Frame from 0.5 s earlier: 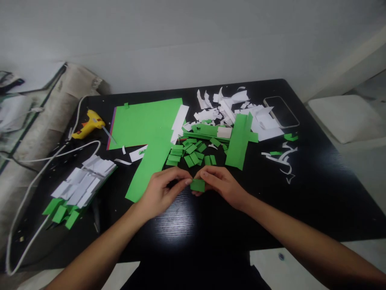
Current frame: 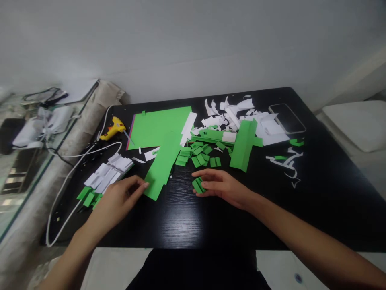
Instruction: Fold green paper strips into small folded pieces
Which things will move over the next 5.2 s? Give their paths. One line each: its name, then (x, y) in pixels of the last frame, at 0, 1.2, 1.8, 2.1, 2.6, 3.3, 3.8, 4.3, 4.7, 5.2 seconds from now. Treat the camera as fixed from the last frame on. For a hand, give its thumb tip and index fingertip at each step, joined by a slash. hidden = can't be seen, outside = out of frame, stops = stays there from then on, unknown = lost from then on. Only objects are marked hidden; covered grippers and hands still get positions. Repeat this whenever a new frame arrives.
small pleated green paper strip: (198, 185) (203, 180) (208, 174) (209, 169) (216, 153) (219, 148) (215, 154) (215, 155) stops
black-handled scissors: hidden hidden (167, 152) (159, 151) (185, 157) (191, 171) stops
narrow notched green paper sheet: (163, 165) (170, 145) (196, 149) stops
left hand: (149, 185)/(146, 191) (176, 157)/(164, 140) (166, 167)/(158, 166) (155, 166)/(149, 163) (190, 180)/(183, 171) (184, 183)/(176, 185) (185, 184)/(178, 186) (190, 183)/(180, 187) stops
right hand: (200, 185)/(194, 175) (205, 185)/(203, 174) (206, 179)/(204, 168) (209, 171)/(209, 162) (220, 156)/(220, 147) (221, 155)/(226, 146) (216, 163)/(221, 151) stops

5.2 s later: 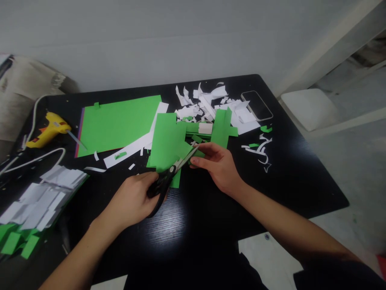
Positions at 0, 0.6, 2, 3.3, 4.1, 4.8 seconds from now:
small pleated green paper strip: (191, 155) (192, 155) (177, 179) (198, 141) (190, 149) (191, 153)
black-handled scissors: (169, 172) (169, 171) (144, 159) (165, 171) (169, 173) (170, 172)
left hand: (165, 187)/(155, 195) (163, 187)/(155, 194) (170, 183)/(159, 179) (166, 188)/(150, 195) (163, 189)/(152, 196) (166, 187)/(154, 196)
right hand: (191, 161)/(196, 149) (191, 160)/(196, 148) (179, 185)/(177, 165) (202, 145)/(204, 135) (193, 157)/(196, 143) (190, 162)/(195, 147)

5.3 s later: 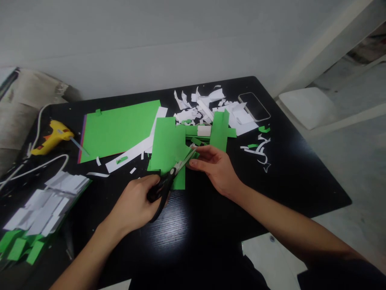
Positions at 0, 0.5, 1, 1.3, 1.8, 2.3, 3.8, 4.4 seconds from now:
small pleated green paper strip: (191, 155) (192, 156) (192, 156) (192, 156) (191, 156) (185, 165) (176, 181) (176, 184)
black-handled scissors: (170, 174) (170, 175) (169, 173) (169, 174) (161, 167) (140, 153) (134, 159) (134, 159)
left hand: (168, 189)/(156, 198) (166, 189)/(156, 198) (164, 190)/(155, 199) (164, 190)/(153, 200) (165, 185)/(152, 196) (141, 166)/(128, 166) (173, 186)/(171, 183) (172, 184)/(170, 184)
right hand: (190, 164)/(194, 151) (191, 163)/(195, 150) (191, 164)/(195, 150) (190, 163)/(193, 151) (190, 162)/(193, 150) (187, 170)/(185, 157) (177, 191)/(177, 180) (176, 190)/(178, 183)

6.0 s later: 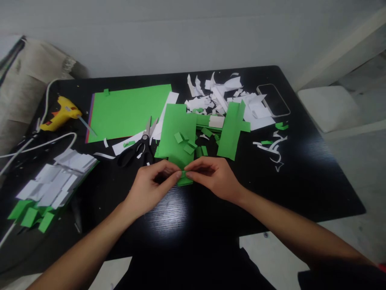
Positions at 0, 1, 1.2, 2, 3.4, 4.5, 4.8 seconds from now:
small pleated green paper strip: (184, 177) (183, 175) (183, 176) (184, 173) stops
left hand: (181, 174)/(181, 175) (178, 172)/(179, 172) (179, 171)/(180, 171) (180, 174)/(180, 167) (182, 175)/(181, 163) (175, 172)/(180, 172) (173, 174)/(180, 175)
right hand: (185, 176)/(185, 171) (185, 180)/(182, 169) (183, 186)/(181, 176) (184, 176)/(186, 171) (184, 178)/(183, 166) (188, 173)/(191, 169) (189, 175)/(191, 171)

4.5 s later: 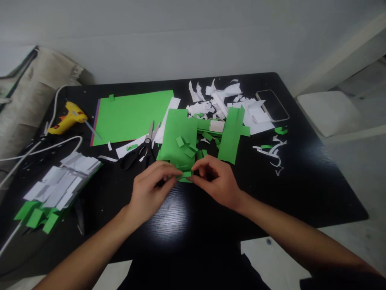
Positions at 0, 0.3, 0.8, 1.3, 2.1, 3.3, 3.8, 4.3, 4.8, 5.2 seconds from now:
small pleated green paper strip: (185, 176) (184, 175) (184, 176) (184, 172) (186, 170) (185, 168) (185, 167) (185, 170) stops
left hand: (176, 176)/(181, 175) (174, 177)/(181, 178) (175, 178)/(183, 179) (177, 179)/(182, 177) (182, 176)/(176, 178) (183, 174)/(174, 168) (184, 175)/(181, 178) (183, 174)/(179, 182) stops
right hand: (189, 176)/(192, 172) (190, 179)/(192, 175) (188, 182)/(184, 175) (187, 182)/(185, 175) (186, 180)/(193, 177) (186, 177)/(194, 166) stops

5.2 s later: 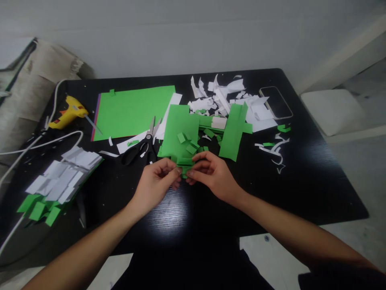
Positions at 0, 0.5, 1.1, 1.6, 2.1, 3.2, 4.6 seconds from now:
small pleated green paper strip: (185, 166) (182, 165) (179, 166) (181, 174) (183, 177) (184, 178) (185, 186)
left hand: (182, 169)/(179, 177) (185, 171)/(179, 179) (186, 172)/(182, 181) (183, 176)/(187, 164) (184, 176)/(183, 173) (182, 176)/(182, 176) (185, 177)/(183, 183)
right hand: (185, 174)/(193, 162) (182, 181)/(190, 168) (185, 178)/(192, 174) (187, 176)/(190, 177) (187, 175)/(189, 178) (183, 179)/(188, 180) (187, 180)/(191, 183)

